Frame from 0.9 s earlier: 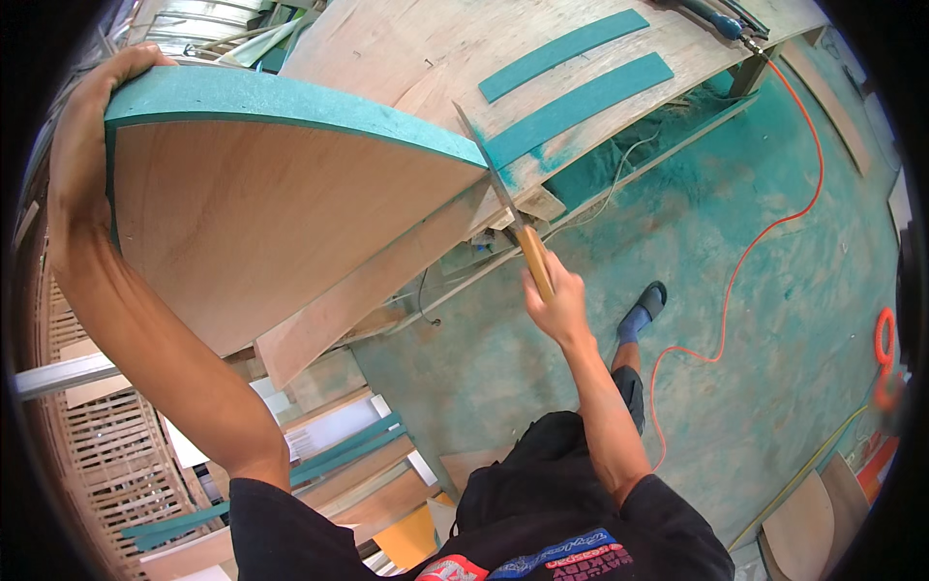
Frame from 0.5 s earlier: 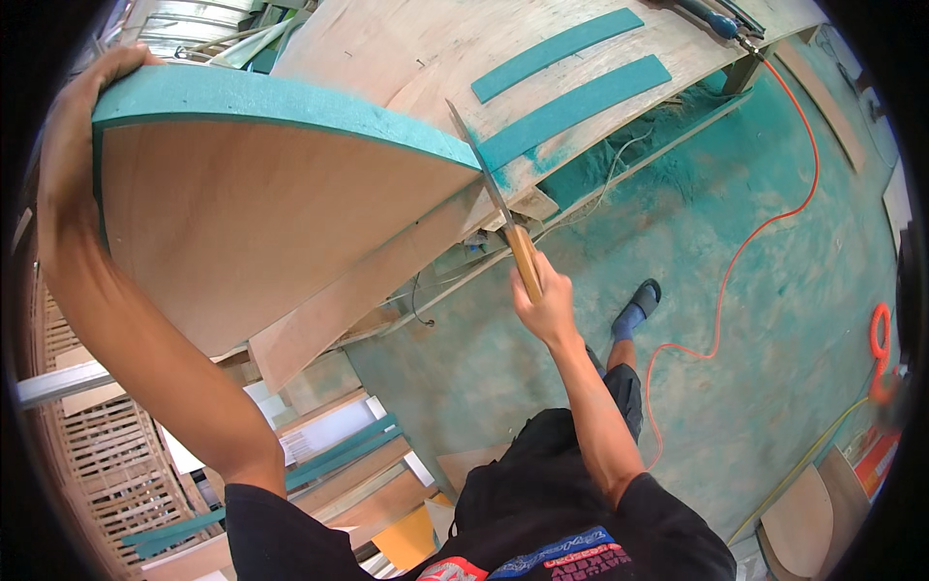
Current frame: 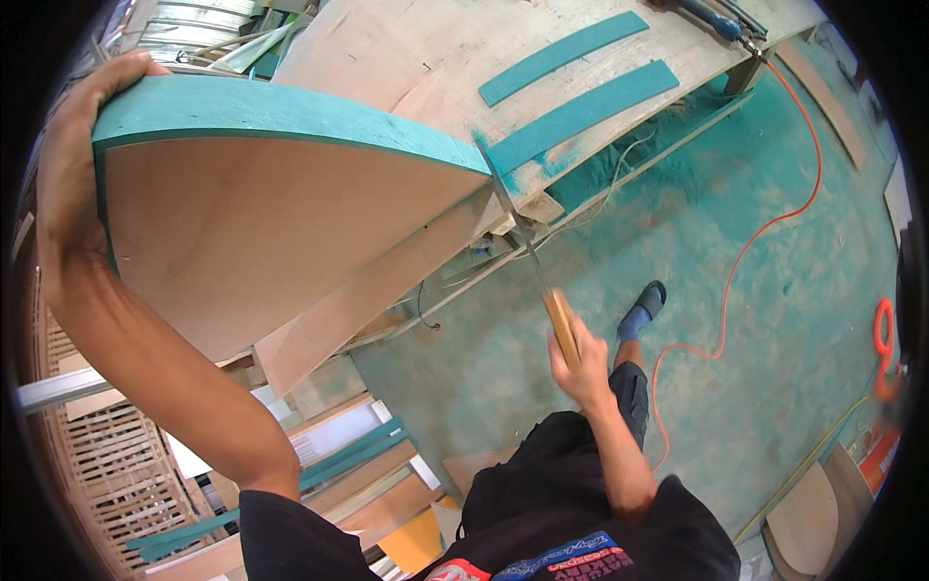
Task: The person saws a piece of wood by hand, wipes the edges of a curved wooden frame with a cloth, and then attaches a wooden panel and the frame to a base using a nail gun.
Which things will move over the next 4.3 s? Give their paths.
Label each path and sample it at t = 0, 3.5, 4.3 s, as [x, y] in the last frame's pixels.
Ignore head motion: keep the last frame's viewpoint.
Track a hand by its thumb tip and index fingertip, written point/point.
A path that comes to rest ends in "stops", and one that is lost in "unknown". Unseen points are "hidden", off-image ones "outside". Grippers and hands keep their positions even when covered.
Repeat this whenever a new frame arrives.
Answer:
hand saw with wooden handle: [540, 269] [525, 232] [534, 242]
right hand: [549, 322]/[554, 292] [542, 300]/[547, 283] [546, 304]/[552, 286]

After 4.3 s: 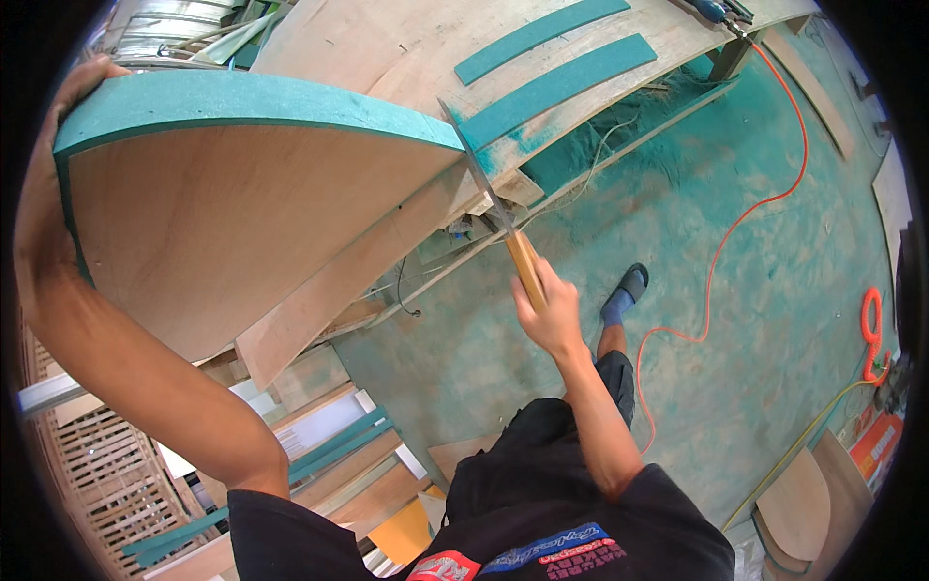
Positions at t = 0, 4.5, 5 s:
hand saw with wooden handle: [505, 221] [518, 245] [527, 248]
right hand: [520, 284]/[525, 265] [542, 301]/[547, 291] [543, 300]/[552, 296]

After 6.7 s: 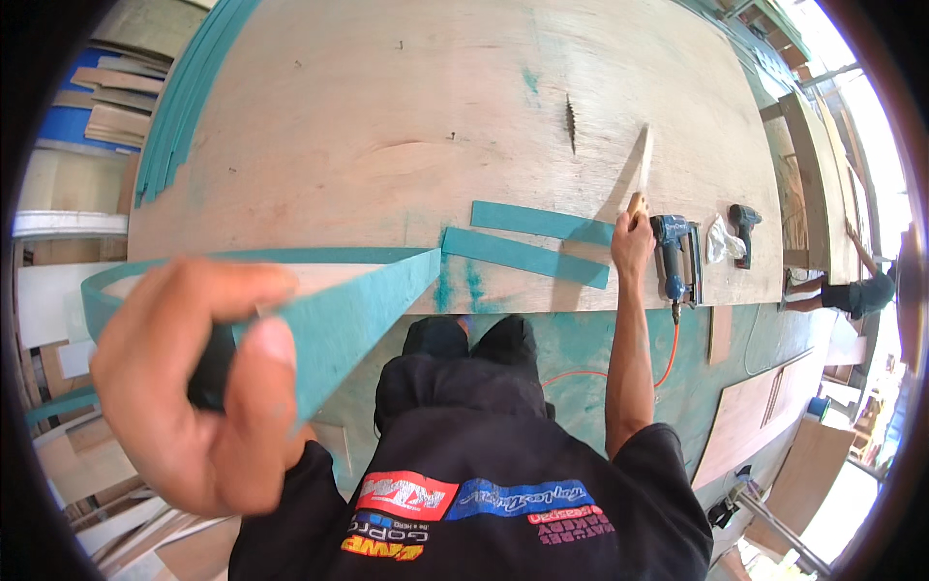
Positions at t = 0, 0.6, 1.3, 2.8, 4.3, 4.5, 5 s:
hand saw with wooden handle: [640, 192] [624, 175] stops
arched plywood panel with teal frame: [312, 290] [229, 379] [304, 380] [346, 326] [335, 230] [332, 225] [330, 216]
left hand: [266, 344]/[267, 293] [305, 514]/[285, 497] [340, 525]/[333, 502] [280, 392]/[277, 383] [252, 280]/[247, 286] [250, 276]/[246, 283] [252, 262]/[249, 269]
right hand: [623, 214]/[628, 220] [471, 235]/[469, 249] [417, 267]/[414, 272] [456, 433]/[450, 430] [415, 350]/[406, 356] [416, 347]/[409, 351] [423, 334]/[416, 337]

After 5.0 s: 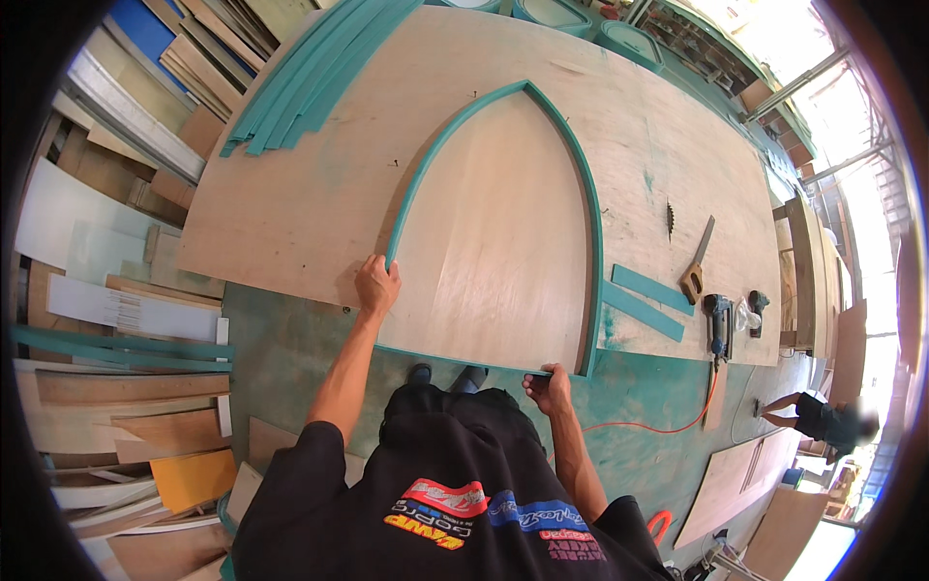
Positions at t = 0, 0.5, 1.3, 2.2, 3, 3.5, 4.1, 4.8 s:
arched plywood panel with teal frame: [496, 244] [502, 238] [499, 222] [509, 229] [506, 232] [507, 228] [512, 231] [508, 239]
left hand: [393, 262]/[385, 268] [384, 244]/[382, 255] [388, 245]/[380, 252] [381, 265]/[367, 271] [380, 284]/[370, 287] [383, 296]/[375, 302] [383, 294]/[383, 293] [457, 329]/[450, 337]
right hand: [549, 365]/[538, 367] [559, 357]/[546, 357] [537, 334]/[522, 334] [571, 338]/[568, 342] [578, 335]/[568, 336] [577, 334]/[570, 335] [582, 334]/[573, 331] [522, 426]/[516, 423]

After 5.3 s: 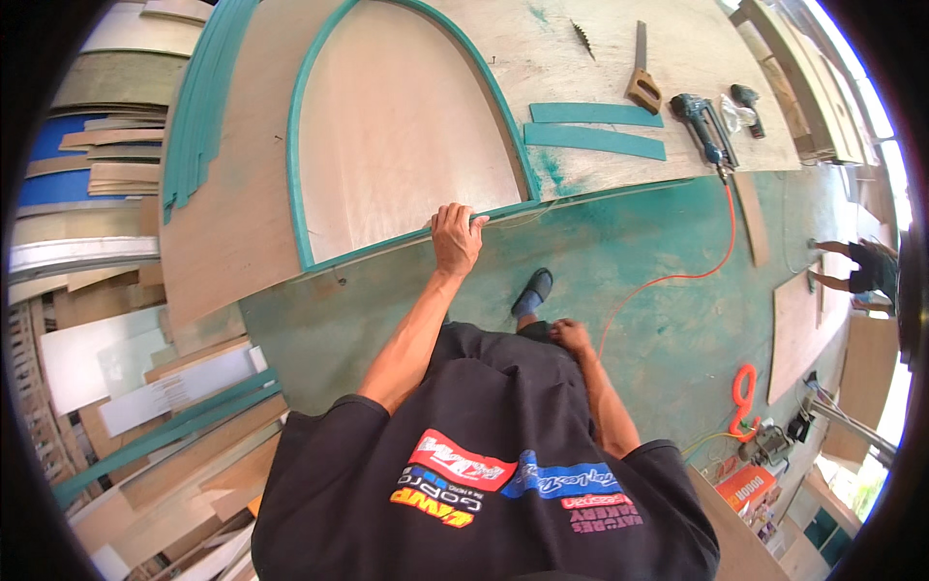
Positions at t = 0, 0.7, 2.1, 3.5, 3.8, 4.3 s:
crumpled white cloth-like bag: [734, 115] [734, 115] [727, 114] [552, 301] [619, 205] [686, 234]
left hand: [486, 218]/[474, 214] [473, 224]/[464, 222] [577, 233]/[570, 226] [532, 347]/[545, 352] [551, 252]/[539, 263] [587, 159]/[589, 128]
right hand: [555, 320]/[551, 322] [629, 215]/[623, 218] [712, 122]/[721, 118] [535, 288]/[530, 284] [609, 189]/[594, 190] [680, 240]/[675, 224]

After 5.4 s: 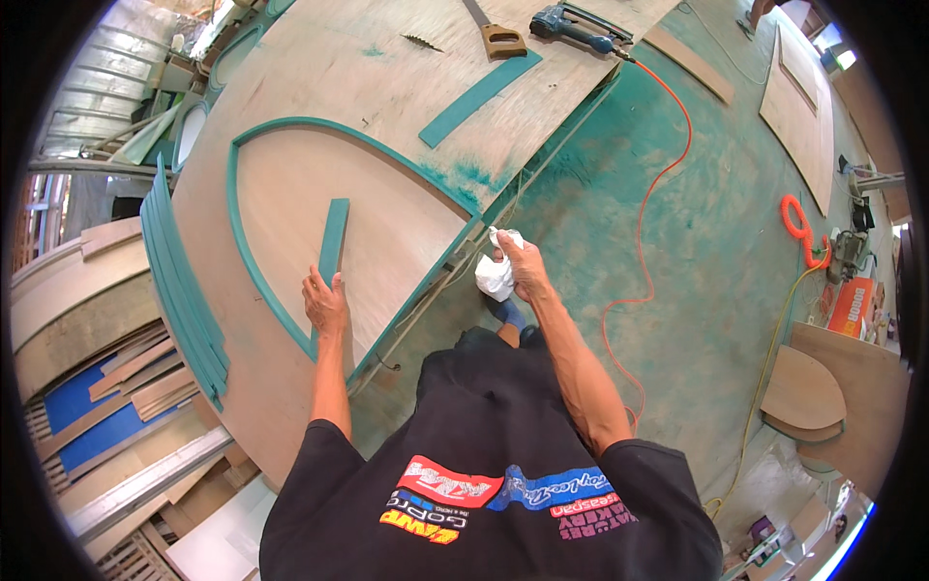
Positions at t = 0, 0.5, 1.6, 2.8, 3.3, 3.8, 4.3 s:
crumpled white cloth-like bag: [498, 266] [475, 267] [477, 281] [468, 258] [462, 264] [439, 296] [412, 334]
right hand: [499, 233]/[493, 238] [484, 231]/[478, 237] [493, 252]/[487, 243] [486, 218]/[476, 222] [480, 229]/[468, 235] [456, 260]/[443, 266] [426, 296]/[414, 306]

